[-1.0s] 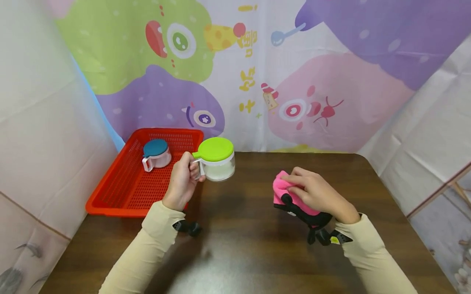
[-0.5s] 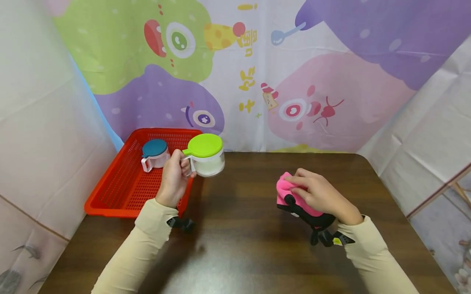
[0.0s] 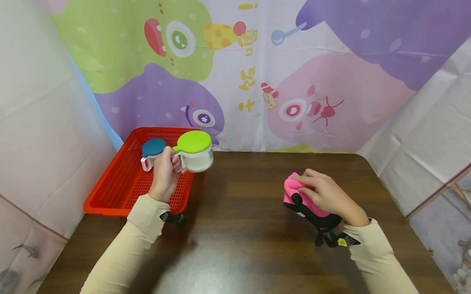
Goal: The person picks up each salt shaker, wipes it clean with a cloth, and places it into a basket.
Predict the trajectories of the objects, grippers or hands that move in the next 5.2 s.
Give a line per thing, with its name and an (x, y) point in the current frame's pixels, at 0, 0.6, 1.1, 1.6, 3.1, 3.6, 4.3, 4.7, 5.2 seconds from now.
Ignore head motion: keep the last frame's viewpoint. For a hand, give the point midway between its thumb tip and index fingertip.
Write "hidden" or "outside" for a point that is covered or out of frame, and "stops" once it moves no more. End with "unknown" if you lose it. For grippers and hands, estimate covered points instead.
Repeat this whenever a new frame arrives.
salt shaker with green lid: (195, 151) (183, 145) (175, 141) (172, 140) (175, 140) (178, 143) (179, 145) (181, 148) (182, 150)
pink and black cloth: (307, 203) (317, 207) (325, 211) (332, 215) (339, 222) (341, 225) stops
left hand: (174, 156) (164, 149) (159, 147) (159, 145) (164, 143) (167, 144) (170, 144) (172, 146) (173, 149)
right hand: (291, 183) (301, 185) (310, 188) (316, 192) (322, 202) (323, 206) (324, 209) stops

